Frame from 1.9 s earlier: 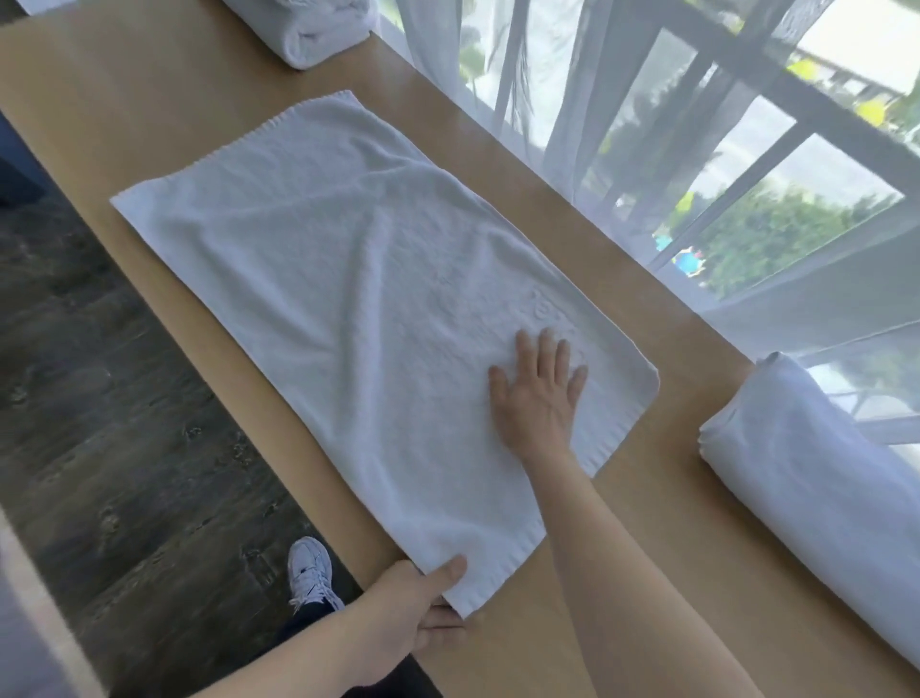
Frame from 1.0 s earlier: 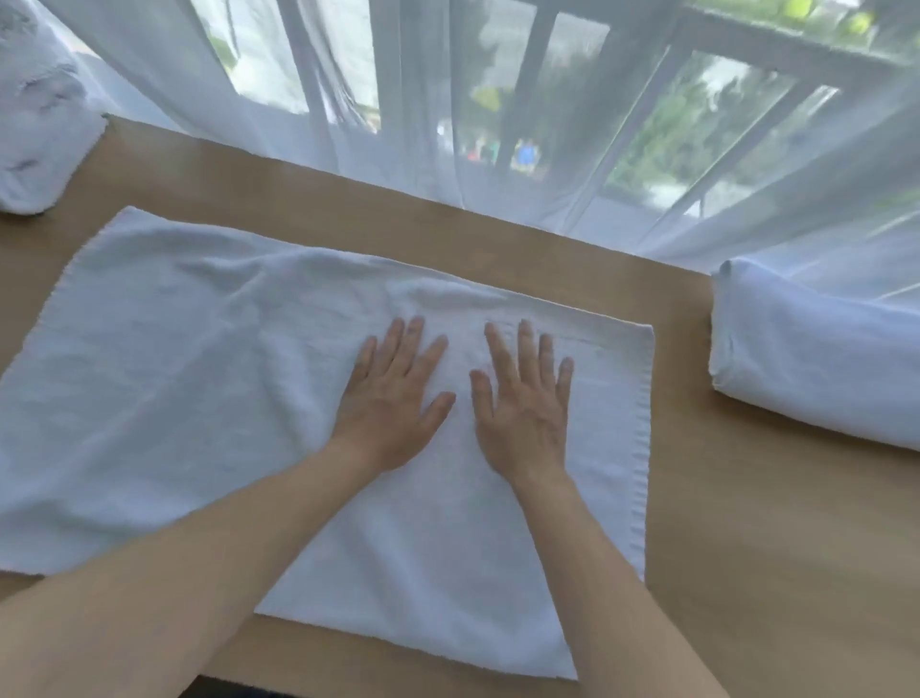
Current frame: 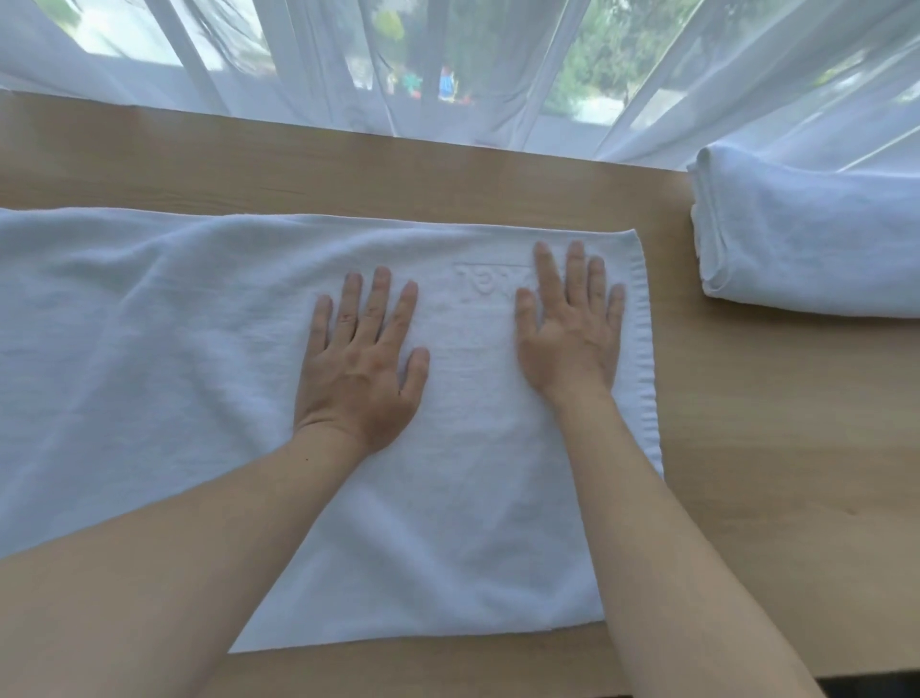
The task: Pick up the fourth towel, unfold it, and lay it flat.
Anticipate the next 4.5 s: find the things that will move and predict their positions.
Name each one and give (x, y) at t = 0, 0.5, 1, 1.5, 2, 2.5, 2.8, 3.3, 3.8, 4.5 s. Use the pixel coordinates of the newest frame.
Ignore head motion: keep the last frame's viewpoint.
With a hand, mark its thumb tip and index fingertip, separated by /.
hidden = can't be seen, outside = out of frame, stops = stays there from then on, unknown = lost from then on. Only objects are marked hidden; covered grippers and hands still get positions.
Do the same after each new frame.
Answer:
left hand: (416, 346)/(401, 282) (418, 348)/(401, 280) (417, 363)/(410, 317) (428, 513)/(427, 442) (382, 524)/(378, 450) (358, 508)/(352, 441) (345, 509)/(359, 447) (331, 268)/(343, 218) (333, 476)/(340, 404) (113, 460)/(119, 383)
right hand: (527, 291)/(547, 245) (517, 389)/(544, 336) (510, 485)/(542, 426) (497, 500)/(534, 437) (559, 490)/(596, 436) (388, 483)/(411, 421) (376, 484)/(414, 421) (378, 486)/(414, 420) (384, 481)/(415, 420) (159, 470)/(197, 398)

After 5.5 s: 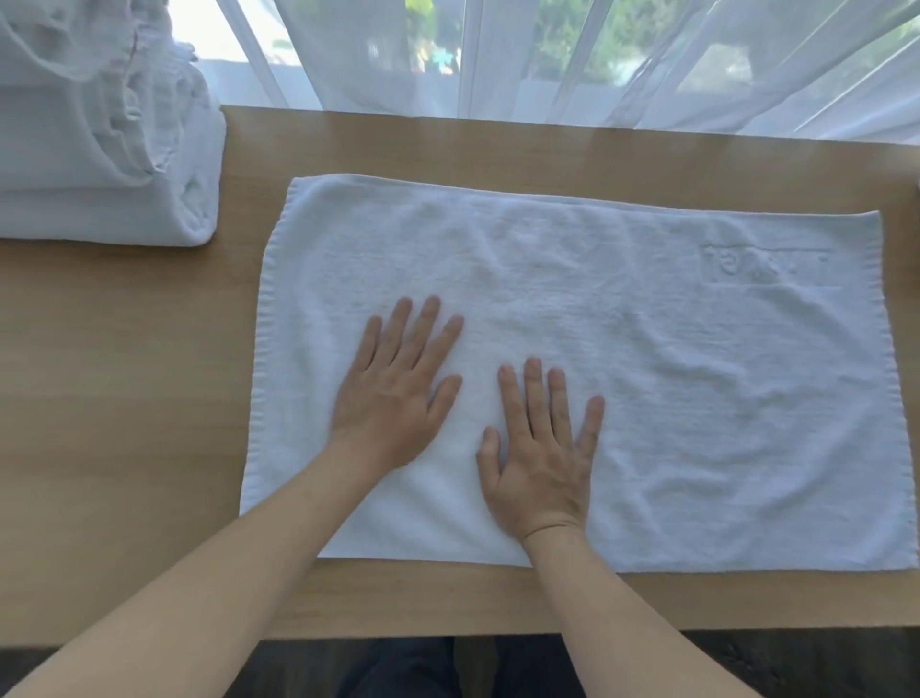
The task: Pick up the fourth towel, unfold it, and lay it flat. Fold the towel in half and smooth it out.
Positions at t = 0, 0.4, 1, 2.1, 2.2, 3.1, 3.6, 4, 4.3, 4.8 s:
white hand towel with embossed logo: (575, 374) (575, 374) (575, 374) (575, 374) (575, 374) (575, 374) (638, 366) (612, 377) (580, 383) (502, 396)
left hand: (450, 376)/(445, 317) (389, 378)/(373, 318) (463, 342)/(455, 285) (573, 480)/(583, 420) (575, 479)/(580, 417) (796, 291)/(791, 236) outside/(850, 233) (840, 206)/(823, 217) (752, 191)/(736, 193) (455, 167)/(437, 192)
right hand: (494, 429)/(514, 369) (496, 428)/(517, 367) (494, 428)/(515, 368) (640, 444)/(669, 391) (718, 445)/(751, 398) (843, 312)/(882, 273) (867, 351)/(873, 344) (826, 357)/(845, 335) (811, 377)/(815, 417) (447, 444)/(539, 484)

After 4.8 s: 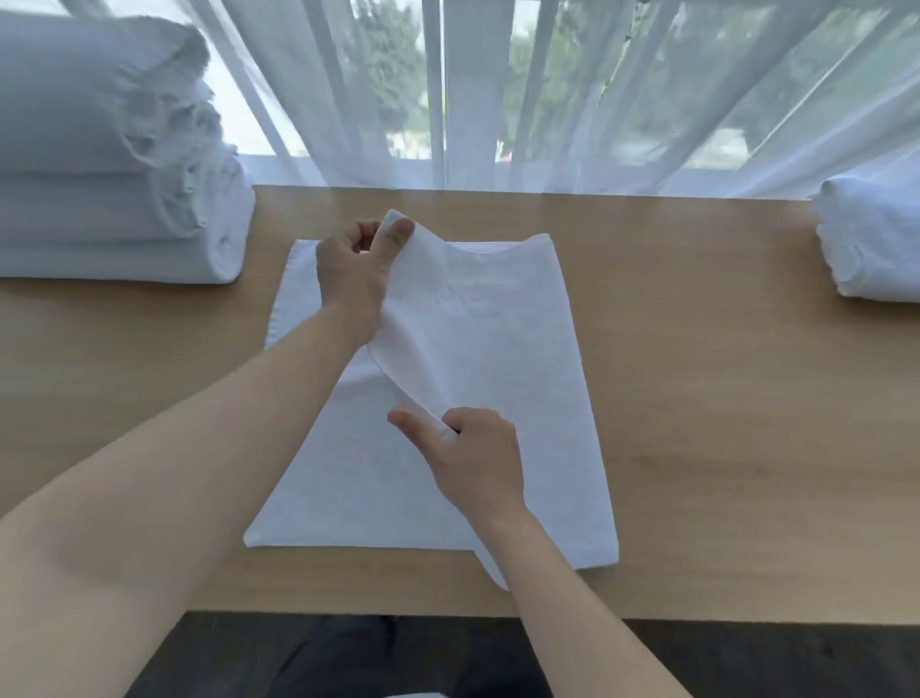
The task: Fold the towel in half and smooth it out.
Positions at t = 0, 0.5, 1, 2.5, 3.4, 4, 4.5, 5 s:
white hand towel with embossed logo: (453, 396) (396, 378) (399, 386) (378, 383) stops
left hand: (408, 218)/(396, 236) (300, 186)/(302, 202) (286, 223)/(293, 231) (356, 483)/(361, 422) (455, 344)/(490, 320) (405, 404)/(422, 363) (317, 312)/(319, 272) (366, 271)/(368, 233)
right hand: (391, 413)/(469, 454) (221, 375)/(284, 423) (201, 433)/(241, 447) (406, 440)/(438, 392) (413, 445)/(445, 392) stops

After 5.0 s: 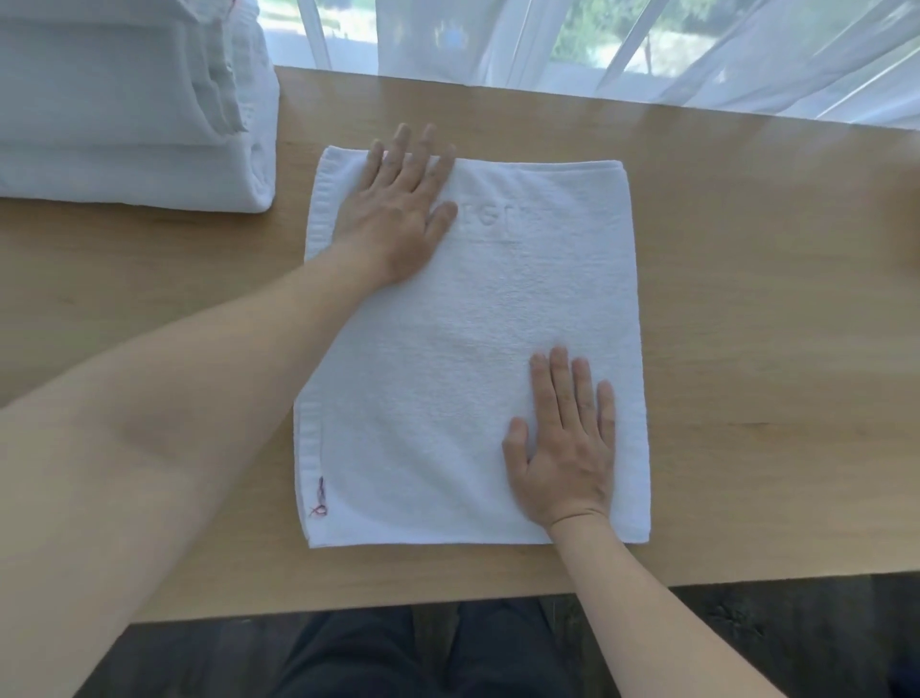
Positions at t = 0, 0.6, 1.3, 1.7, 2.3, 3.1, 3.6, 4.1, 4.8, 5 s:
white hand towel with embossed logo: (474, 343) (474, 343) (517, 368) (533, 347) (544, 349) (544, 349) (544, 349) (548, 344) (572, 314) (582, 281)
left hand: (448, 202)/(443, 147) (405, 449)/(395, 387) (500, 348)/(487, 287) (505, 357)/(508, 294) (526, 308)/(512, 242) (506, 302)/(494, 240) (482, 365)/(493, 311) (391, 448)/(392, 420) (381, 278)/(383, 296) (380, 180)/(396, 214)
right hand: (522, 418)/(549, 356) (534, 419)/(547, 356) (544, 384)/(552, 349) (560, 396)/(575, 343) (669, 256)/(707, 217) (534, 373)/(562, 313) (535, 366)/(559, 306) (600, 510)/(598, 421) (747, 382)/(766, 399) (777, 266)/(786, 271)

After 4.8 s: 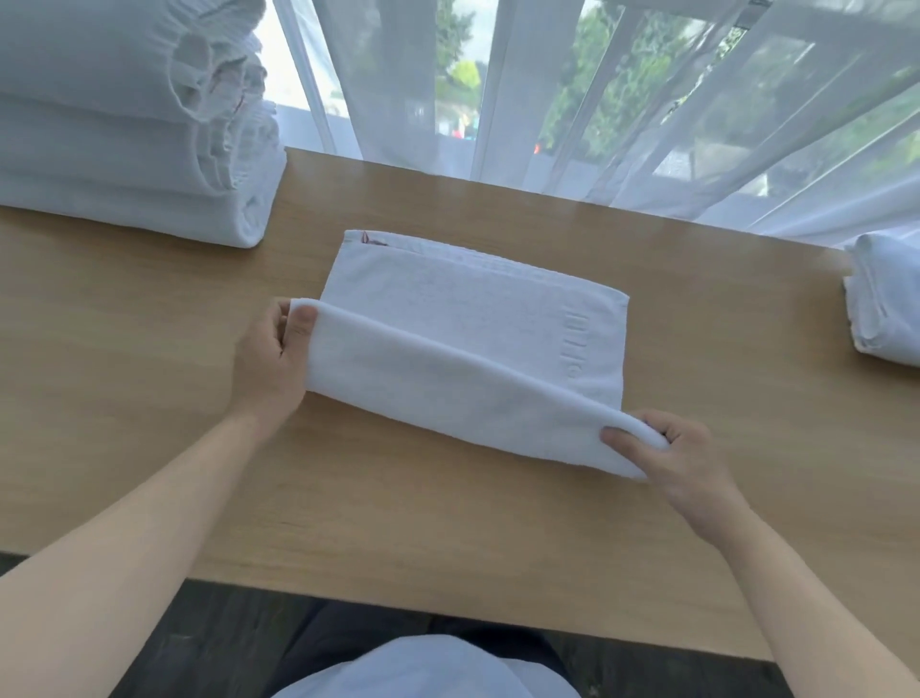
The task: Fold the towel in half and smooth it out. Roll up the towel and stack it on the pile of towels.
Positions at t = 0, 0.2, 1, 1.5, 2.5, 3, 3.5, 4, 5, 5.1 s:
white hand towel with embossed logo: (471, 357) (482, 331) (482, 320) (483, 320) (483, 320) (482, 331) (443, 303) outside outside outside
left hand: (305, 303)/(311, 319) (321, 234)/(331, 260) (366, 220)/(342, 229) (427, 264)/(421, 233) (396, 279)/(390, 243) (391, 294)/(344, 286) (303, 219)/(264, 203) outside outside outside
right hand: (603, 432)/(618, 449) (633, 337)/(639, 342) (619, 278)/(620, 295) (575, 276)/(592, 256) (581, 326)/(599, 289) (602, 316)/(640, 299) (581, 268)/(603, 256) outside outside outside

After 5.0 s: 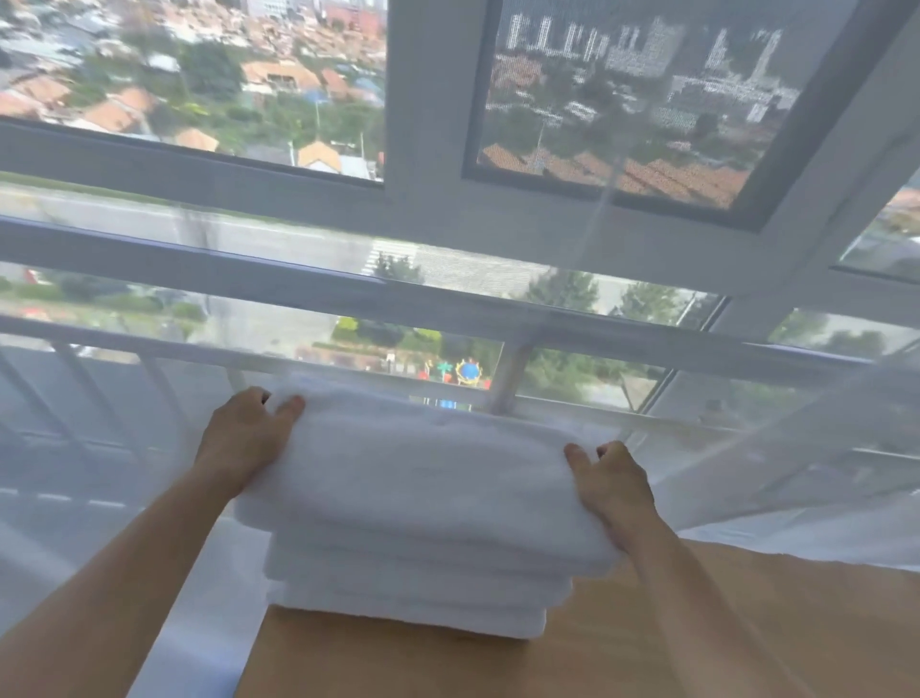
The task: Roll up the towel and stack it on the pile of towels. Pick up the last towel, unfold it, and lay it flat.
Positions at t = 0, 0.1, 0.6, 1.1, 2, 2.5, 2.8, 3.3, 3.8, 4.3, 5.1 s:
white hand towel with embossed logo: (436, 468) (434, 462) (432, 467) (425, 493) (425, 482) (425, 482) (425, 482) (425, 482) hidden hidden hidden
left hand: (295, 394)/(277, 416) (292, 380)/(274, 399) (302, 400)/(277, 418) (288, 430)/(266, 451) (384, 442)/(381, 410) (332, 442)/(329, 407) (420, 464)/(410, 431) (839, 667)/(780, 626) outside outside outside
right hand: (572, 440)/(595, 451) (575, 426)/(599, 438) (578, 441)/(593, 471) (591, 464)/(582, 490) (526, 461)/(551, 432) (508, 471)/(522, 443) (539, 485)/(558, 456) outside outside outside outside

